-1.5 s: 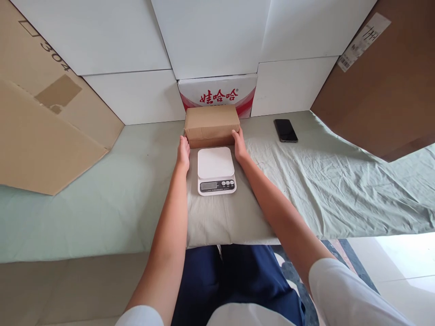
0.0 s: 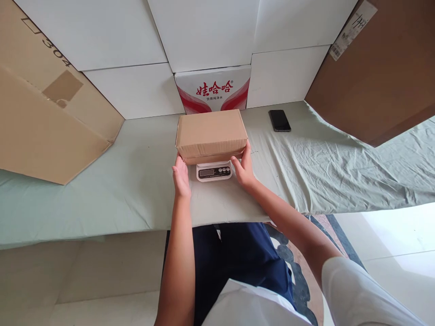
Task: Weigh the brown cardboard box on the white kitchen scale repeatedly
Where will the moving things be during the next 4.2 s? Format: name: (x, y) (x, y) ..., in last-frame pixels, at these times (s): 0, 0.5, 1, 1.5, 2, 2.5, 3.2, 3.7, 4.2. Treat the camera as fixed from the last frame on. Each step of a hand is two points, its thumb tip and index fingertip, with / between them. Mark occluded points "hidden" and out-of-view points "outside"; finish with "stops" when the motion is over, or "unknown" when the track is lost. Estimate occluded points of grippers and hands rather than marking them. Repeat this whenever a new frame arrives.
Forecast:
left hand: (172, 165)/(184, 147) (172, 165)/(181, 146) (175, 165)/(182, 148) (165, 167)/(169, 151) (169, 165)/(173, 150) (173, 164)/(176, 149) stops
right hand: (232, 157)/(243, 135) (236, 155)/(247, 134) (237, 151)/(238, 134) (250, 143)/(254, 130) (248, 143)/(249, 133) (248, 141)/(246, 133) stops

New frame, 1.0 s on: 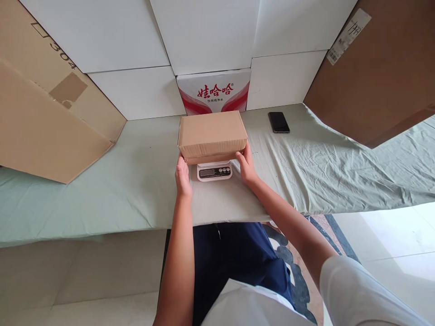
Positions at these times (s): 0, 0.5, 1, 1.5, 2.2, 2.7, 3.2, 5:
brown cardboard box: (213, 137) (212, 137) (212, 137) (212, 137) (212, 137) (212, 137) (212, 137) (210, 119)
left hand: (177, 165)/(183, 148) (167, 166)/(171, 151) (171, 165)/(174, 150) (175, 164)/(177, 149) (174, 164)/(177, 149) (174, 164)/(179, 148) (177, 164)/(179, 149) (177, 128)/(181, 125)
right hand: (237, 151)/(238, 134) (250, 144)/(254, 131) (248, 143)/(249, 134) (248, 142)/(246, 134) (248, 142)/(246, 135) (249, 141)/(245, 136) (250, 141)/(244, 135) (234, 122)/(235, 115)

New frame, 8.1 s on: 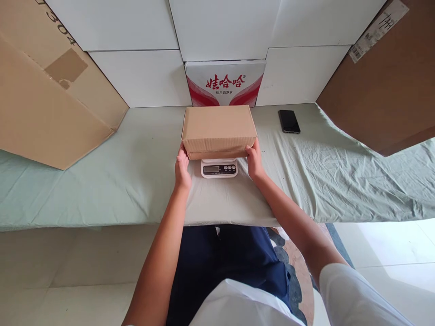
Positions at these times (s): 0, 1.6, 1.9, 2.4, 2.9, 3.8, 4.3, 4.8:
brown cardboard box: (219, 132) (215, 111) (216, 114) stops
left hand: (177, 156)/(186, 140) (186, 121)/(192, 116) (180, 118)/(193, 115) (185, 118)/(197, 115) stops
right hand: (246, 147)/(245, 132) (235, 118)/(237, 106) (238, 121)/(239, 111) (235, 122)/(237, 112) stops

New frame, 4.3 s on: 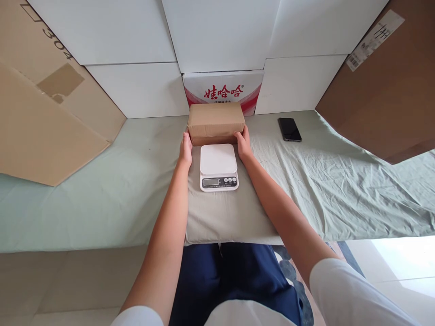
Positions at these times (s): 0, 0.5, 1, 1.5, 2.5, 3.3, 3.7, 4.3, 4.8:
brown cardboard box: (216, 124) (216, 124) (216, 125) (216, 124) (216, 124) (218, 143) stops
left hand: (183, 131)/(194, 125) (183, 131)/(193, 124) (178, 131)/(188, 125) (176, 132)/(187, 126) (180, 134)/(190, 127) (177, 180)/(183, 153) (176, 180)/(183, 154) unknown
right hand: (235, 133)/(237, 125) (235, 132)/(236, 125) (235, 132)/(237, 123) (235, 131)/(236, 124) (232, 132)/(235, 121) (242, 160)/(246, 139) (243, 159)/(246, 142) (246, 159)/(249, 144) (246, 158)/(248, 147)

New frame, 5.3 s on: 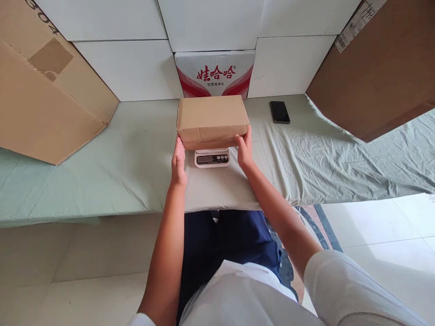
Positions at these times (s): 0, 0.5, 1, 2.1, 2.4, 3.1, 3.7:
right hand: (236, 133)/(237, 122) (236, 133)/(240, 118) (244, 130)/(250, 116) (239, 133)/(240, 119) (237, 134)/(237, 122) (247, 131)/(254, 114) (248, 128)/(249, 121)

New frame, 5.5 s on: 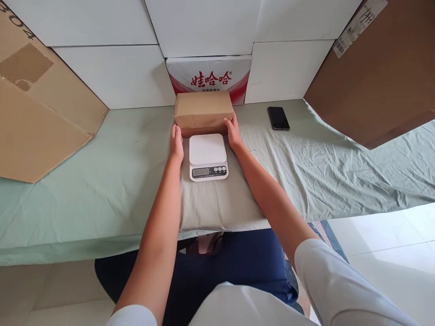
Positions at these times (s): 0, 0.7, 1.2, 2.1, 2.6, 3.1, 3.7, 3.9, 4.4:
brown cardboard box: (204, 113) (205, 113) (204, 114) (203, 114) (204, 112) (209, 122) (210, 132) stops
left hand: (175, 126)/(180, 120) (162, 125)/(169, 122) (169, 123)/(178, 118) (171, 123)/(178, 117) (175, 124)/(181, 117) (169, 152)/(174, 138) (173, 161)/(176, 144) (172, 160)/(176, 141) (170, 159)/(176, 139)
right hand: (226, 117)/(225, 108) (228, 118)/(236, 108) unknown

